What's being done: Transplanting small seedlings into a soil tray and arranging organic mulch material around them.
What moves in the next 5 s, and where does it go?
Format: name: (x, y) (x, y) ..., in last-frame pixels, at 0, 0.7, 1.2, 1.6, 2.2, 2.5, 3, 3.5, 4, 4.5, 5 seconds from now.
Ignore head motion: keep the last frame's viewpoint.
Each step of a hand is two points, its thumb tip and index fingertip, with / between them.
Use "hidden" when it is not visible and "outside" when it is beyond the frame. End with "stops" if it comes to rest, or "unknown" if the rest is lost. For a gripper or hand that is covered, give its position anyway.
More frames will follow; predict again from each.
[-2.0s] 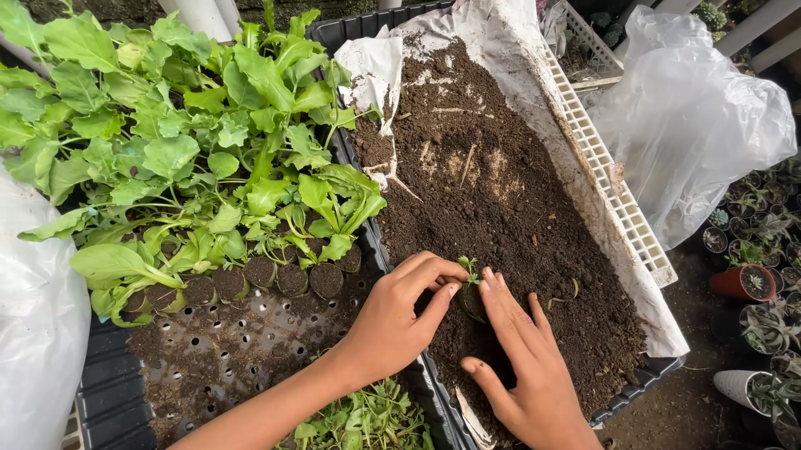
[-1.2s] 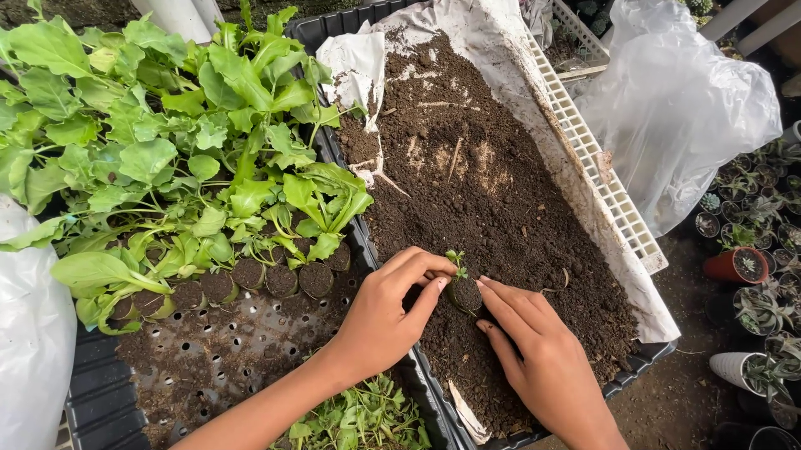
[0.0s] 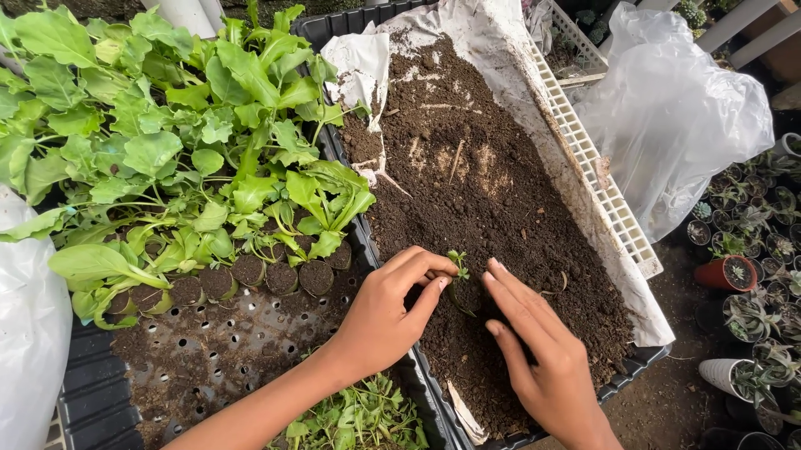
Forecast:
soil-filled leaf ring pot with seedling: (467, 295) (466, 295) (463, 295) (462, 296) (458, 297) (462, 295) (466, 296) (466, 301) (370, 331) (250, 313) (264, 302)
left hand: (445, 280)/(457, 274) (444, 280)/(458, 274) (444, 280)/(458, 274) (444, 281)/(457, 275) (442, 281)/(455, 274) (442, 281)/(455, 275) (443, 288)/(456, 276) (444, 320)/(452, 306) (267, 363)/(286, 319) (231, 387)/(229, 315) (225, 375)/(237, 309)
right hand: (491, 327)/(485, 279) (489, 333)/(478, 280) (491, 326)/(468, 281) (476, 333)/(467, 272) (449, 362)/(464, 281) (452, 363)/(454, 289) (479, 321)/(477, 277) (471, 321)/(463, 286) (376, 361)/(373, 315) (255, 337)/(253, 295) (280, 323)/(274, 280)

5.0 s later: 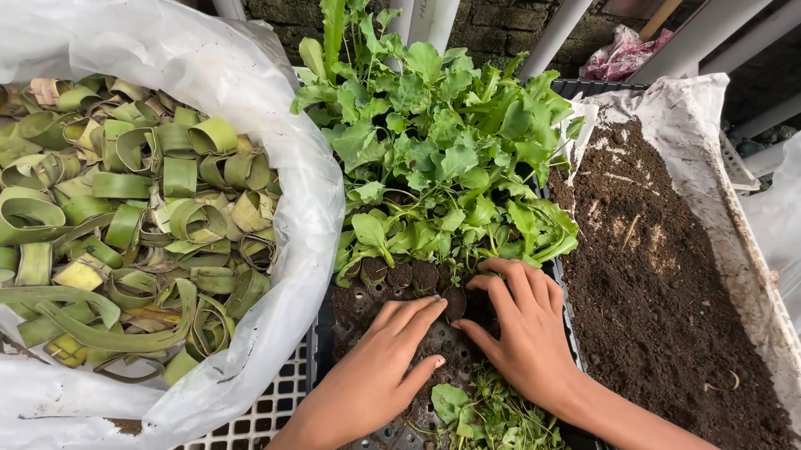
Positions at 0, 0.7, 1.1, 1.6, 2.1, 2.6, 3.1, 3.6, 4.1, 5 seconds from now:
rolled green leaf ring: hidden hidden hidden hidden hidden (106, 209) (260, 336) (492, 324) (656, 370) (671, 370)
left hand: (444, 355)/(446, 302) (441, 369)/(450, 314) (430, 357)/(452, 313) (148, 270)/(135, 232) (97, 235)/(75, 209) (28, 273)/(46, 204) (261, 373)/(239, 352) (493, 373)/(488, 352) (656, 387)/(628, 404) (648, 377)/(641, 388)
right hand: (460, 325)/(472, 286) (461, 319)/(467, 288) (449, 337)/(457, 311) (239, 297)/(217, 262) (130, 216)/(103, 178) (150, 251)/(131, 242) (312, 332)/(286, 329) (539, 358)/(510, 343) (669, 406)/(664, 390) (686, 396)/(677, 388)

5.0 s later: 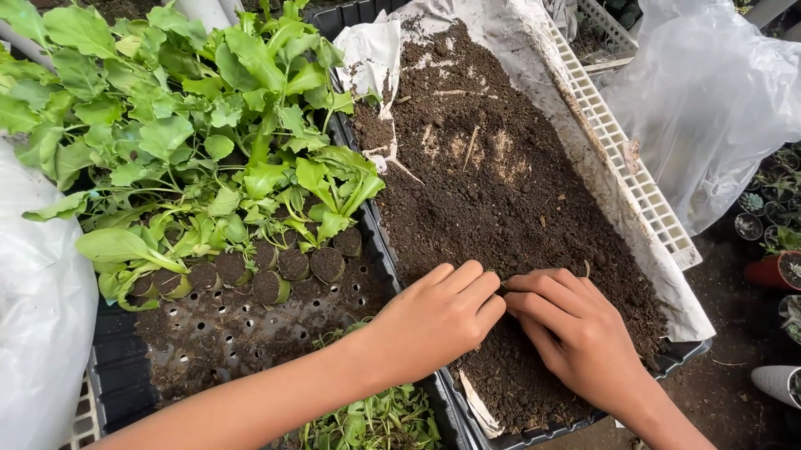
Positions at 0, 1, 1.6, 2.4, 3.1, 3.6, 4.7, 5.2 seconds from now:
small thin-stemmed green seedling: hidden hidden hidden (314, 371) (328, 406) (395, 349) (441, 301) (418, 311)
left hand: (480, 302)/(475, 316) (315, 343)/(342, 331) (291, 358)/(298, 337) (309, 398)/(317, 397) (309, 435)/(313, 444) (399, 382)/(407, 385) (440, 332)/(458, 339) (416, 340)/(435, 340)
right hand: (516, 310)/(511, 304) (391, 373)/(374, 358) (324, 360)/(320, 350) (325, 366)/(311, 360) (343, 421)/(322, 401) (405, 383)/(383, 366) (458, 349)/(458, 330) (445, 355)/(442, 346)

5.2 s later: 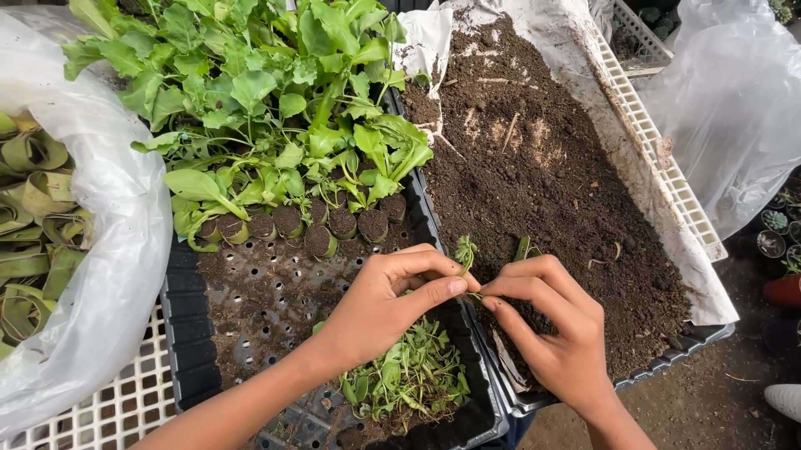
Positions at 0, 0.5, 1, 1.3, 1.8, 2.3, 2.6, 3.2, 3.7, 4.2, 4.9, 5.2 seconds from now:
rolled green leaf ring: (526, 251) (526, 251) (526, 251) (526, 251) (526, 251) (537, 264) (534, 265) (532, 266) (533, 268) (532, 268) (516, 272) (519, 270)
small thin-stemmed green seedling: (466, 259) (461, 265) (449, 260) (448, 260) (498, 244) (545, 233) (542, 231) (535, 235) (544, 240) (542, 241) (517, 240) (521, 238)
left hand: (464, 282)/(479, 287) (468, 295)/(480, 295) (463, 284)/(467, 289) (460, 284)/(463, 289) (511, 268)/(503, 275) (551, 250)/(537, 254) (548, 250)/(535, 256) (539, 253)/(531, 255) (539, 253)/(535, 250) (534, 254)/(534, 249) (508, 257)/(508, 250) (514, 249)/(512, 247)
right hand: (488, 299)/(485, 293) (502, 274)/(502, 267) (459, 307)/(459, 310) (457, 306)/(460, 311) (537, 300)/(541, 278) (560, 309)/(559, 277) (581, 292)/(574, 269) (545, 318)/(555, 256) (567, 293)/(558, 272) (568, 290)/(568, 241) (528, 293)/(522, 249) (520, 301)/(528, 253)

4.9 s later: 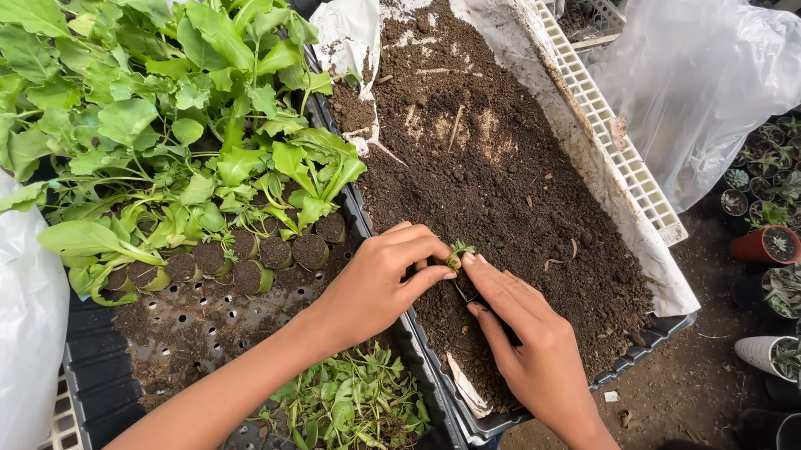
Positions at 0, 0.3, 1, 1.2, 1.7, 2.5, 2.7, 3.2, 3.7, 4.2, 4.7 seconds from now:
small thin-stemmed green seedling: (459, 254) (463, 251) (465, 252) (467, 256) (470, 258) (471, 251) (470, 250) (475, 252) stops
left hand: (451, 274)/(452, 264) (455, 266)/(456, 261) (464, 269)/(459, 263) (465, 277)/(464, 257) (468, 280)/(468, 261) (467, 270)/(464, 261) (467, 268)/(462, 260) (467, 266)/(464, 259) (469, 263)/(463, 262) (462, 277)/(470, 260) (466, 282)/(472, 262)
right hand: (475, 311)/(463, 266) (466, 323)/(469, 270) (463, 323)/(465, 273) (465, 321)/(467, 277) (484, 307)/(480, 267) (486, 290)/(480, 266) (491, 292)/(485, 266) (476, 311)/(470, 278) (468, 319)/(466, 280) (476, 317)/(479, 276) (498, 321)/(494, 279)

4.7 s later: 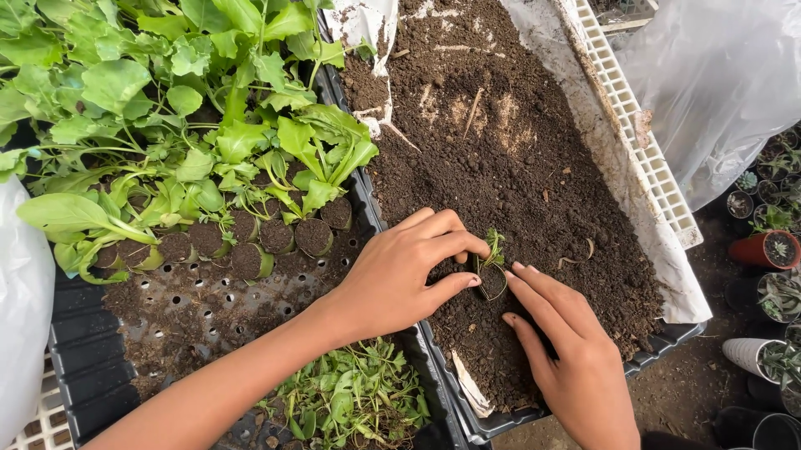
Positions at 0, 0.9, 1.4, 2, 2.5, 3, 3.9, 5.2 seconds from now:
left hand: (478, 278)/(485, 257) (488, 304)/(482, 250) (492, 300)/(483, 254) (490, 300)/(484, 254) (488, 295)/(484, 252) (488, 293)/(484, 252) (493, 299)/(486, 249) (484, 299)/(483, 251)
right hand: (508, 319)/(507, 276) (498, 289)/(491, 265) (525, 304)/(524, 263) (496, 330)/(493, 276) (483, 325)/(493, 268) (486, 325)/(487, 274) (507, 327)/(515, 264) (499, 336)/(502, 284)

